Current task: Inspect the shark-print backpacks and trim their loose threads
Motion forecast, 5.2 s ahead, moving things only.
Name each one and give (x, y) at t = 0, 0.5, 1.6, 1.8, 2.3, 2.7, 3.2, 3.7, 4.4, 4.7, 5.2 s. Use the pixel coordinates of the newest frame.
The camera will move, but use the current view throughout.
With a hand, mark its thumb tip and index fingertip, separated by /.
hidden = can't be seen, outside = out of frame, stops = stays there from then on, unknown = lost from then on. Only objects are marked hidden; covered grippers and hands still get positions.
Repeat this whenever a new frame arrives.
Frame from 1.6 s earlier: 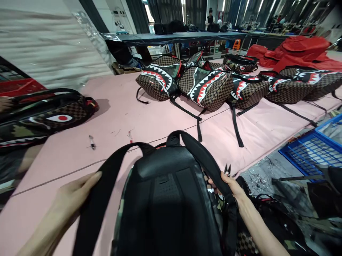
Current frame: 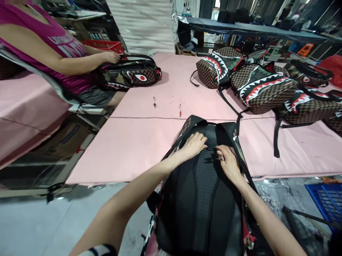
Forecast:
shark-print checkered backpack: (202, 191) (203, 196) (206, 202) (204, 201) (201, 199) (202, 197) (202, 200) (202, 204) stops
small black thread snips: (220, 156) (218, 162) (226, 200) (226, 181) hidden hidden hidden hidden hidden hidden hidden
left hand: (206, 146)/(206, 141) (204, 156)/(202, 157) (197, 185)/(204, 184) (198, 184)/(203, 183) (195, 183)/(202, 182) (196, 182)/(202, 181) (199, 178)/(202, 176) (203, 172)/(204, 169) (204, 171)/(203, 170) (202, 169)/(201, 169) (200, 168)/(201, 169)
right hand: (222, 154)/(216, 149) (220, 155)/(219, 159) (232, 189)/(217, 181) (222, 175)/(217, 168) (211, 173)/(211, 168) (209, 172)/(209, 169) (209, 170)/(209, 169) (212, 171)/(212, 169) (217, 172)/(217, 171) (215, 171)/(214, 172) (213, 168)/(212, 168)

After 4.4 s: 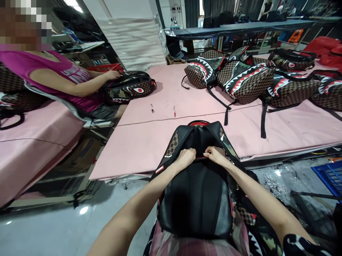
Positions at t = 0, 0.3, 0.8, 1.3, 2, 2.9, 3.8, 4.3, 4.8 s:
small black thread snips: hidden hidden hidden hidden hidden hidden (213, 169) (228, 165) (224, 172)
left hand: (194, 154)/(194, 155) (192, 153)/(193, 155) (191, 153)/(192, 154) (191, 153)/(192, 154) (198, 171)/(198, 168) (198, 172)/(196, 171) (157, 178)/(159, 176) (161, 183)/(160, 179) (169, 187)/(161, 184)
right hand: (204, 154)/(205, 154) (203, 153)/(203, 155) (201, 151)/(201, 152) (199, 152)/(200, 155) (203, 151)/(205, 153) (203, 152)/(206, 155) (209, 169)/(210, 163) (221, 168)/(226, 162) (220, 171)/(224, 169)

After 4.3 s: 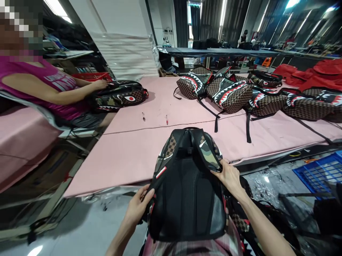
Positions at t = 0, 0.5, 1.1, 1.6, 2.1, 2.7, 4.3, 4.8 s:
shark-print checkered backpack: (188, 185) (189, 182) (190, 180) (191, 178) (191, 178) (192, 177) (191, 179) (188, 184)
small black thread snips: (220, 166) (216, 173) (221, 172) (219, 176) (216, 178) (218, 176) (232, 174) (238, 200)
left hand: (155, 189)/(153, 186) (163, 193)/(154, 192) (168, 195)/(161, 193) (169, 195)/(162, 194) (169, 194)/(161, 190) (199, 161)/(202, 162) (144, 201)/(147, 199) (129, 210)/(131, 207)
right hand: (213, 169)/(218, 164) (212, 173)/(216, 171) (214, 173)/(217, 174) (213, 175)/(214, 174) (213, 176)/(212, 174) (212, 173)/(213, 178) (225, 175)/(225, 172) (228, 202)/(230, 191)

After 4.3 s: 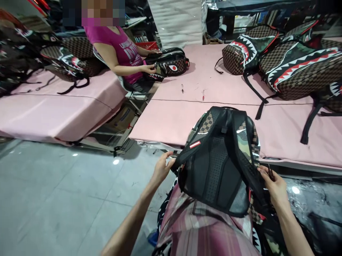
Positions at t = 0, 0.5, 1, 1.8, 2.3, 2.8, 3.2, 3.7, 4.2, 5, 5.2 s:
shark-print checkered backpack: (220, 160) (217, 163) (215, 157) (214, 156) (213, 159) (217, 161) (215, 160) (215, 159) (210, 158) stops
small black thread snips: (270, 173) (269, 201) (269, 178) (266, 194) (285, 200) (240, 189) (233, 190) (239, 158) (219, 132) hidden hidden
left hand: (179, 162)/(180, 161) (169, 164)/(170, 162) (168, 156)/(168, 156) (180, 166)/(176, 170) (173, 158)/(172, 155) (203, 177)/(205, 172) (204, 177)/(206, 174) (204, 159)/(209, 161) (193, 147)/(194, 143) (191, 144)/(193, 145) (179, 140)/(182, 138)
right hand: (261, 171)/(260, 168) (255, 197)/(259, 188) (259, 173)/(265, 171) (254, 190)/(258, 195) (267, 189)/(267, 186) (238, 187)/(239, 176) (232, 188)/(234, 175) (230, 158)/(237, 149) (212, 132)/(216, 124) (198, 144)/(200, 146) (201, 139)/(201, 139)

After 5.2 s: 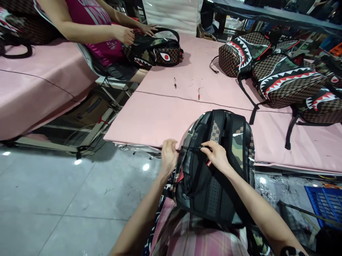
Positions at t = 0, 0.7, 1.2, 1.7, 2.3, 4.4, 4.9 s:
shark-print checkered backpack: (215, 167) (217, 168) (219, 170) (216, 169) (216, 165) (228, 163) (234, 168)
small black thread snips: hidden (257, 142) (243, 147) (239, 158) (270, 169) hidden hidden
left hand: (177, 146)/(179, 143) (194, 126)/(195, 126) (221, 141)/(222, 140) (217, 146)/(221, 145) (188, 138)/(186, 134) (195, 167)/(192, 155) (200, 160)/(200, 151)
right hand: (204, 146)/(203, 146) (253, 142)/(249, 141) (242, 148)/(240, 138) (241, 158)/(235, 148) (266, 170)/(264, 163) (269, 180)/(256, 179) unknown

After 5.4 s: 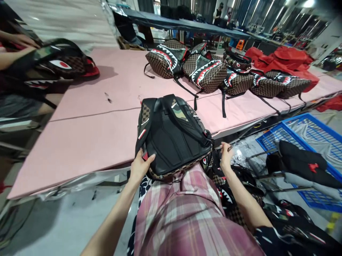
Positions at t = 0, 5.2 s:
shark-print checkered backpack: (172, 137) (103, 100)
shark-print checkered backpack: (203, 72) (194, 95)
left hand: (153, 155)/(143, 148) (169, 126)/(172, 126)
right hand: (222, 143)/(218, 143) (190, 118)/(187, 114)

